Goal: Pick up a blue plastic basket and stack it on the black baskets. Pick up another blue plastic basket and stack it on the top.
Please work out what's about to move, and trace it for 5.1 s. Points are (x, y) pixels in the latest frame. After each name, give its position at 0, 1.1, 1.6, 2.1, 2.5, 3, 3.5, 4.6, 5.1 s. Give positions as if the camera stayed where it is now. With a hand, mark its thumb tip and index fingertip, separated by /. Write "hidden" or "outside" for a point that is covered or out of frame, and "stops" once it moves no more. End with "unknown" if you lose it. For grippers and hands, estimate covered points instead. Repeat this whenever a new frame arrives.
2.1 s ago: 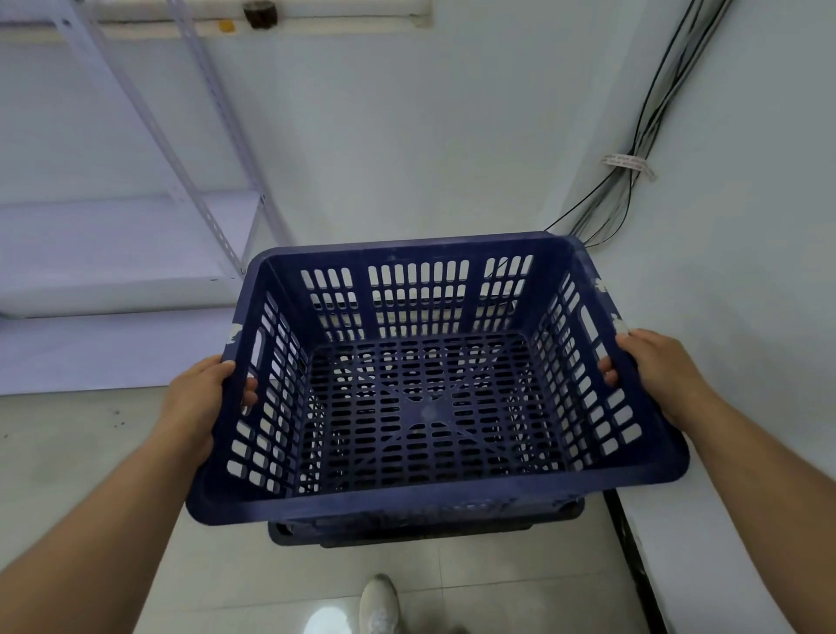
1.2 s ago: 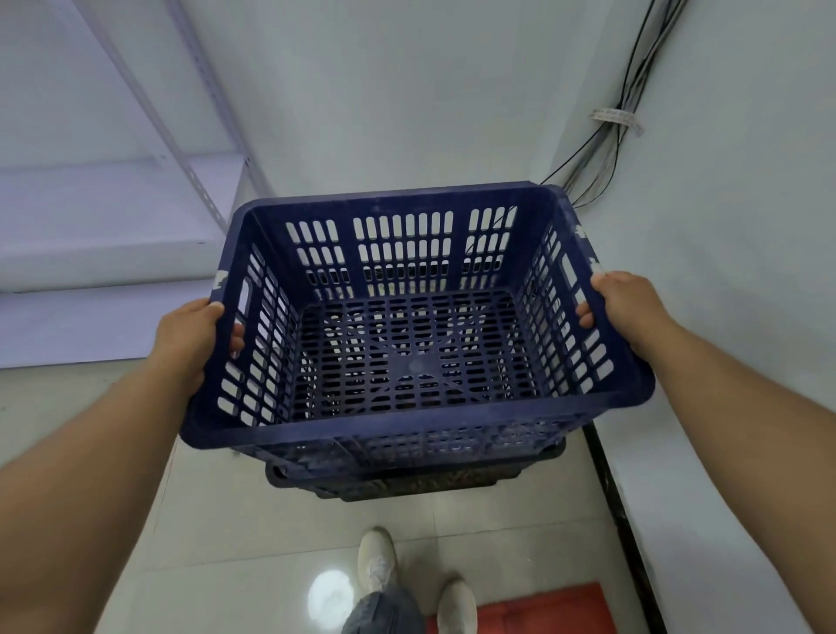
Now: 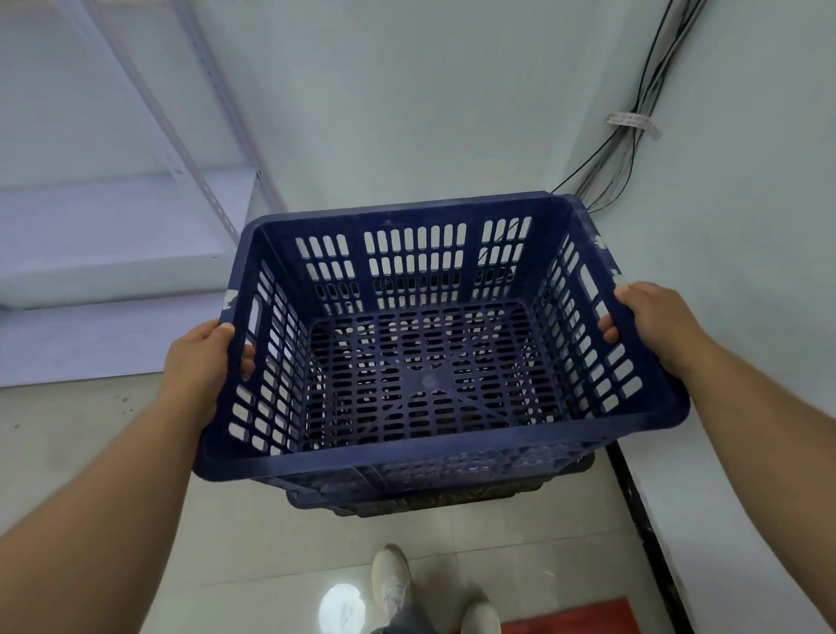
left hand: (228, 326)/(247, 327) (375, 346)/(365, 316) (391, 430)/(401, 386) outside unknown
right hand: (621, 290)/(605, 307) (612, 327)/(616, 309) (682, 529)/(675, 497) outside unknown

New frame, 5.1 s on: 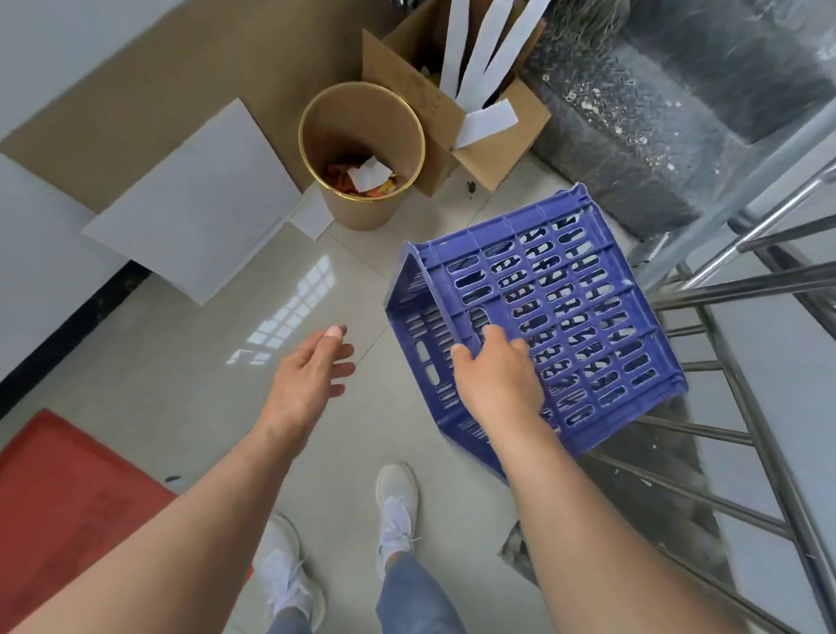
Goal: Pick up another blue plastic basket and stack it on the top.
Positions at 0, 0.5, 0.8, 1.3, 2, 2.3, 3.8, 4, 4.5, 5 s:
blue plastic basket: (536, 333) (536, 333) (533, 331) (446, 362) (306, 383) (219, 432) outside outside outside outside
left hand: (333, 326)/(347, 324) (329, 341)/(343, 338) (325, 355)/(338, 353) (229, 364)/(247, 382) (19, 419)/(64, 423) outside outside outside outside outside
right hand: (461, 338)/(488, 329) (449, 331)/(482, 309) (454, 324)/(484, 304) (514, 276)/(512, 314) (430, 312)/(421, 331) (340, 350)/(334, 355) outside outside outside outside

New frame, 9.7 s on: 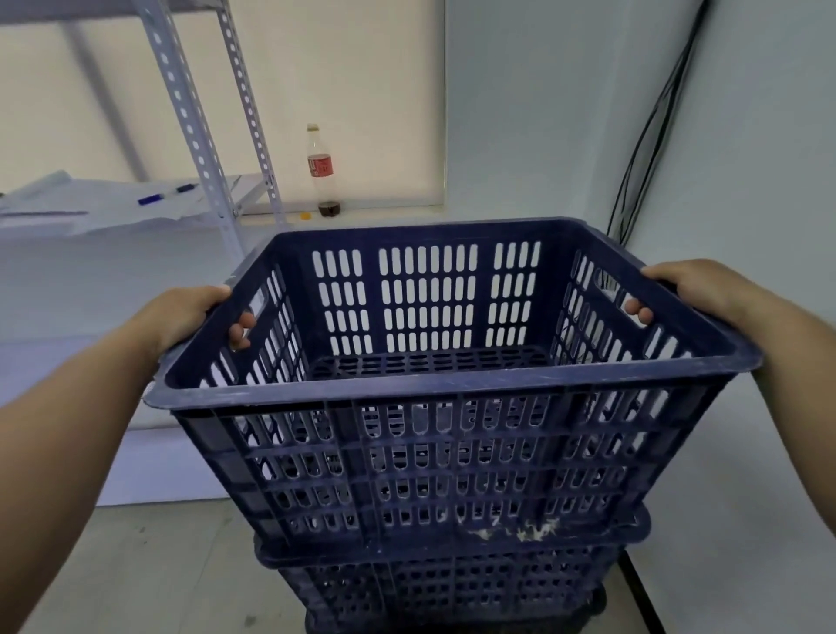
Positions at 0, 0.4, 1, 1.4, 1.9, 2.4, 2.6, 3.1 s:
blue plastic basket: (444, 386) (443, 386) (436, 381) (438, 385) (436, 389) (438, 382) (438, 384) (448, 366)
left hand: (232, 294)/(250, 315) (233, 291)/(250, 312) (232, 279)/(238, 293) (234, 278)/(242, 290) (272, 304)/(244, 267) (230, 314)/(237, 303) (232, 309)/(237, 300) (273, 287)/(269, 247)
right hand: (640, 273)/(625, 303) (642, 271)/(629, 308) (641, 279)/(628, 276) (640, 277)/(623, 278) (613, 300)/(630, 255) (648, 303)/(629, 268) (646, 300)/(633, 262) (649, 301)/(622, 285)

